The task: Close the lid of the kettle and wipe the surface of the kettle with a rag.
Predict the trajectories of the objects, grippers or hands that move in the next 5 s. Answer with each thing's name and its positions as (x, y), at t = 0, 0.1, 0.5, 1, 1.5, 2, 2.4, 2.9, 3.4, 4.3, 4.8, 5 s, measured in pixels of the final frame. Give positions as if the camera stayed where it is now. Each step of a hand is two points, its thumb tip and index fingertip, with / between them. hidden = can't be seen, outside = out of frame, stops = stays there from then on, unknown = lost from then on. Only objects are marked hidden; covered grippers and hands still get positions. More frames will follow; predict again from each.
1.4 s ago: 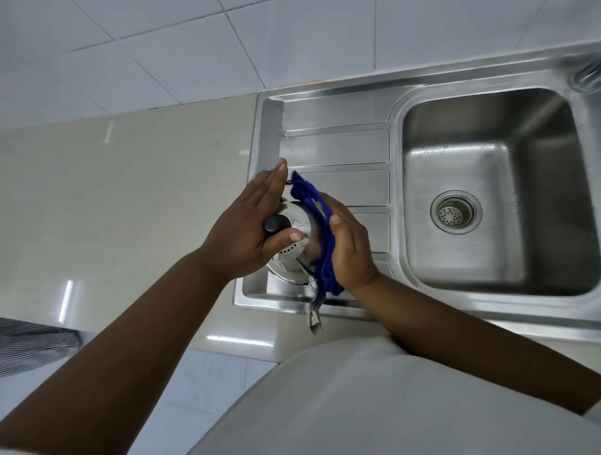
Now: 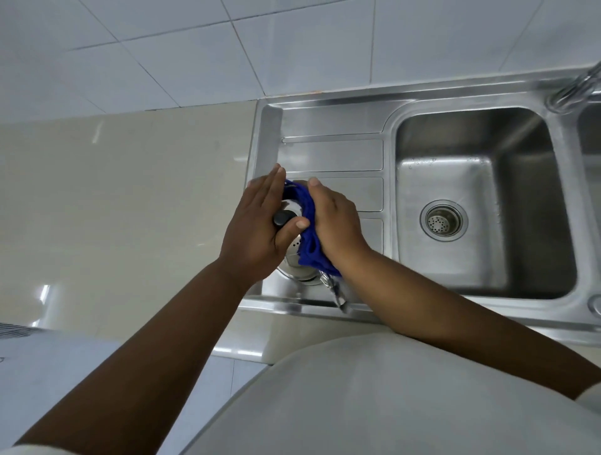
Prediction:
stainless steel gooseneck kettle: (295, 240) (299, 239) (299, 242) (306, 241) (302, 235) (305, 230) (297, 219) (298, 222) (306, 222) (302, 221) (288, 220) (289, 218)
blue rag: (309, 231) (310, 232) (331, 231) (320, 245) (309, 239) (321, 220) (301, 210) (304, 214) (336, 216) (329, 218) (302, 176) (321, 197)
left hand: (307, 214)/(284, 173) (310, 209)/(284, 174) (308, 227)/(315, 172) (311, 216)/(301, 167) (320, 213)/(289, 166) (301, 204)/(299, 160) (297, 197)/(290, 158) (298, 198)/(281, 156) (302, 201)/(283, 168) (317, 211)/(276, 167) (304, 221)/(281, 152) (300, 221)/(288, 151)
right hand: (312, 179)/(295, 205) (309, 175)/(289, 197) (311, 185)/(304, 205) (304, 180)/(287, 190) (332, 216)/(330, 183) (320, 170)/(301, 171) (310, 217)/(319, 180) (311, 213)/(324, 180) (350, 197)/(335, 194) (343, 208)/(336, 198) (304, 207)/(308, 177) (326, 207)/(327, 185)

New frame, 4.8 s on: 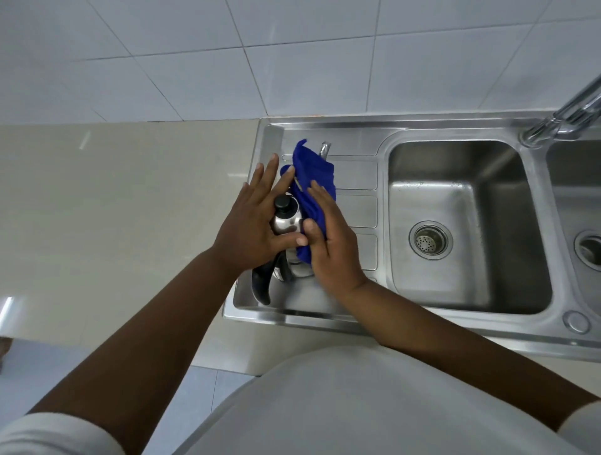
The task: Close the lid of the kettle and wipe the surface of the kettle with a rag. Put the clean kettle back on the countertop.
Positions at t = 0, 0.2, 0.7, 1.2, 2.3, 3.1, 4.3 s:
stainless steel gooseneck kettle: (293, 230) (294, 228) (294, 231) (298, 229) (300, 225) (294, 222) (191, 206)
blue rag: (313, 188) (327, 209) (313, 185) (345, 229) (359, 259) (360, 274) (360, 274)
left hand: (309, 231)/(288, 167) (305, 231)/(295, 166) (299, 200)/(286, 160) (306, 201)/(293, 157) (307, 195)/(292, 157) (265, 202)/(251, 177) (137, 212)/(131, 192)
right hand: (309, 218)/(312, 191) (328, 220)/(328, 199) (308, 214)/(307, 184) (356, 237)/(346, 230) (343, 265)/(347, 239) (349, 215)/(343, 217) (244, 200)/(242, 194)

